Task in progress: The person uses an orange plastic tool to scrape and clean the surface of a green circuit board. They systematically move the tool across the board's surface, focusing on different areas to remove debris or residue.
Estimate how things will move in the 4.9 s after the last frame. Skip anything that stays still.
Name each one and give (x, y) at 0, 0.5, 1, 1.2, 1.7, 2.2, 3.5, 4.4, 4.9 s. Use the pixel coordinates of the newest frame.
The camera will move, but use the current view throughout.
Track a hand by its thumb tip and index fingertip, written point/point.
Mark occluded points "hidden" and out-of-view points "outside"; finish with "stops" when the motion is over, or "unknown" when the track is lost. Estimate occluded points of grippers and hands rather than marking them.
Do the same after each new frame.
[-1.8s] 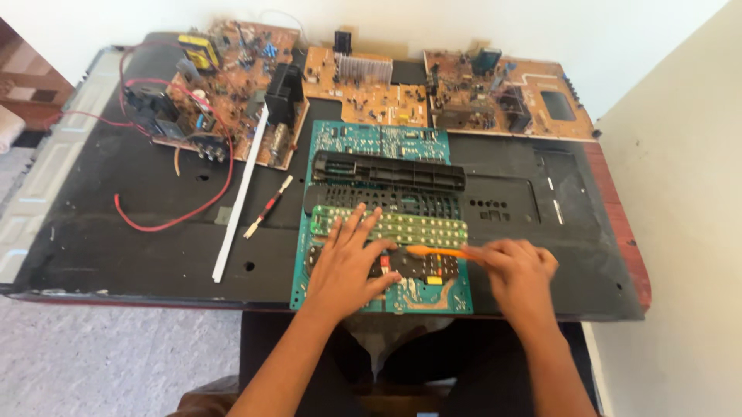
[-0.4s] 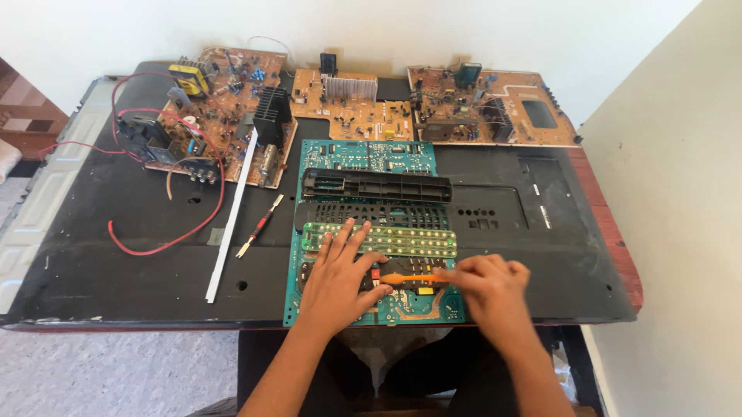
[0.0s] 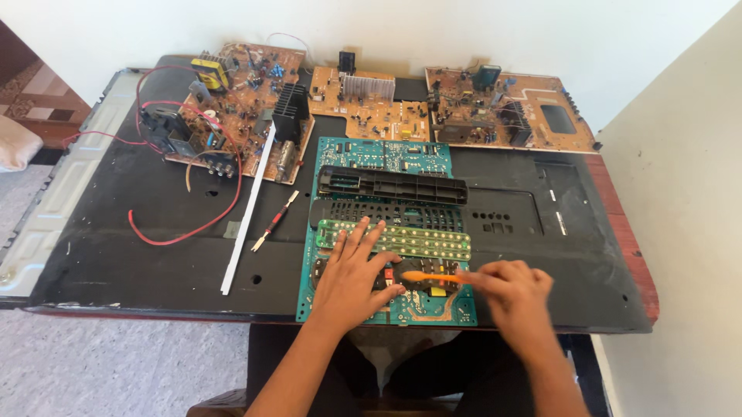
orange toothbrush: (443, 277) (446, 281) (457, 282) (485, 282) (503, 271) (467, 284) (426, 302) (434, 297) (434, 304)
left hand: (405, 292)/(394, 264) (406, 293)/(396, 263) (405, 292)/(394, 263) (404, 291)/(393, 263) (406, 292)/(394, 264) (405, 292)/(397, 262) (413, 291)/(417, 261) stops
right hand: (484, 287)/(463, 277) (488, 294)/(468, 280) (500, 296)/(477, 280) (526, 293)/(502, 276) (538, 288)/(524, 271) (502, 299)/(487, 283) (429, 348)/(428, 297) (447, 343)/(440, 295) (450, 345)/(440, 300)

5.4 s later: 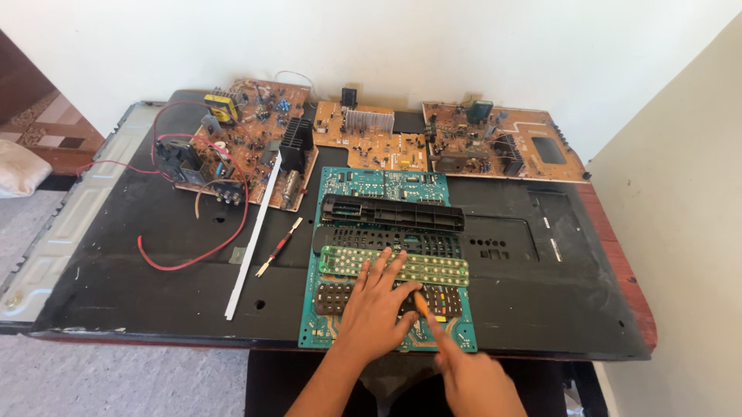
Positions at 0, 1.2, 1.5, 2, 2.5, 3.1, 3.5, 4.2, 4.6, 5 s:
orange toothbrush: (431, 320) (448, 316) (444, 312) (449, 323) (444, 316) (447, 326) (444, 316) (452, 342) (445, 316) (442, 306)
left hand: (416, 316)/(419, 285) (429, 318)/(422, 286) stops
right hand: (441, 360)/(432, 313) (452, 353)/(448, 304) (448, 350)/(447, 307) (455, 374)/(455, 325) (443, 356)/(444, 304) (454, 381)/(454, 332) (449, 357)/(447, 309) (461, 391)/(457, 344) (443, 349)/(440, 303) (448, 348)/(446, 304)

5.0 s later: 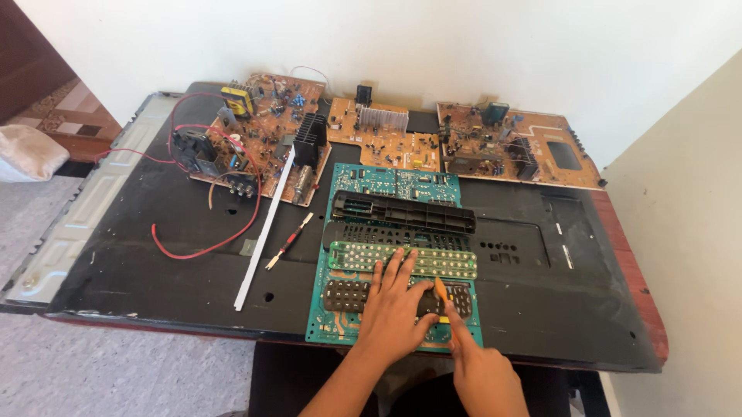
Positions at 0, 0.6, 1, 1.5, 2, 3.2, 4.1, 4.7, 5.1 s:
orange toothbrush: (448, 306) (455, 322) (456, 315) (451, 306) (457, 321) (457, 332) (459, 311) (457, 306) (459, 317)
right hand: (452, 348)/(451, 304) (457, 370)/(458, 323) (457, 357)/(455, 313) (453, 347)/(451, 304) (458, 364)/(458, 318) (462, 380)/(460, 330) (464, 351)/(463, 307) (460, 341)/(458, 298) (462, 360)/(463, 314)

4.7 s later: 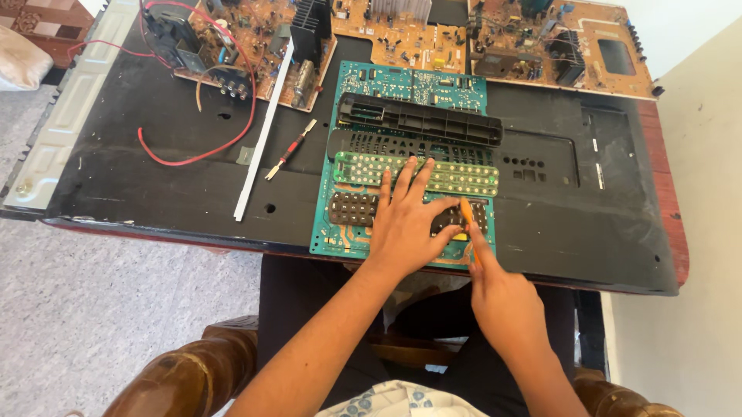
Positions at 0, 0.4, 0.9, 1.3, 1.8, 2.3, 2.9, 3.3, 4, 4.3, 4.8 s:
orange toothbrush: (473, 231) (473, 242) (474, 237) (475, 248) (476, 242) (476, 243) (472, 232) (474, 242) (470, 221) (474, 238) (476, 257)
right hand: (472, 265)/(474, 222) (472, 284)/(477, 239) (473, 277)/(477, 234) (474, 293)/(476, 248) (475, 287)/(478, 243) (475, 286)/(480, 243) (471, 269)/(477, 227) (470, 282)/(479, 239) (470, 256)/(474, 215) (472, 279)/(478, 236) (477, 300)/(481, 255)

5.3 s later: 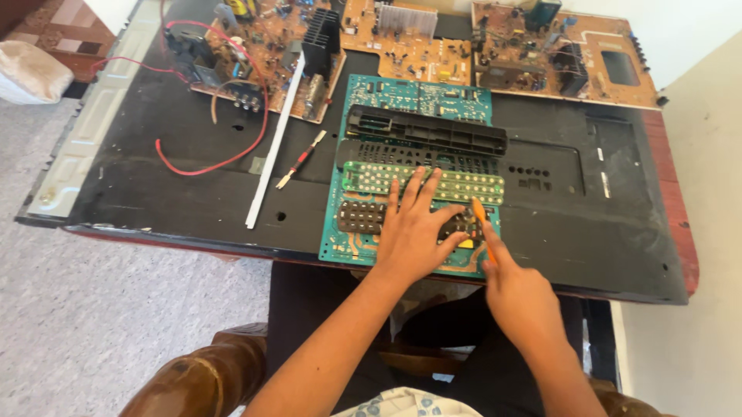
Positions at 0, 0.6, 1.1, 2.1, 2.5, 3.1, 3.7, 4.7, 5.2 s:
orange toothbrush: (486, 229) (485, 236) (486, 238) (486, 234) (484, 231) (485, 238) (490, 248) stops
right hand: (488, 267)/(489, 228) (482, 273)/(487, 230) (483, 272)/(488, 227) (484, 269)/(488, 228) (482, 268)/(487, 228) (483, 272)/(487, 229) (488, 291)/(493, 247) stops

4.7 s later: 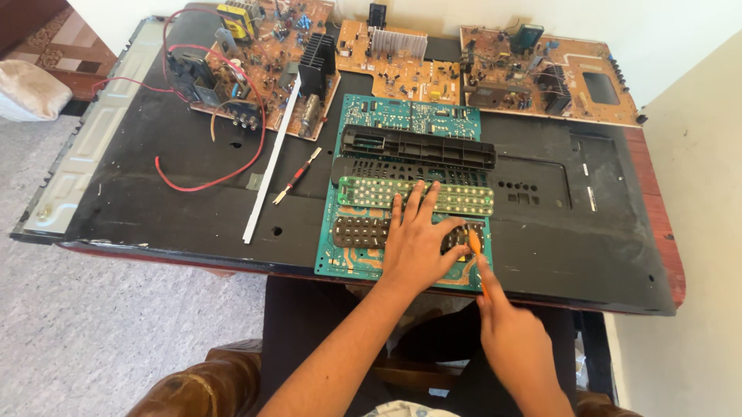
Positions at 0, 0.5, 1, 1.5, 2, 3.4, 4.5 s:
right hand: (481, 302)/(483, 261) (481, 301)/(484, 256) (479, 288)/(481, 247) (483, 286)/(486, 243) (485, 289)/(487, 249) (487, 304)/(490, 260) (487, 301)/(490, 256)

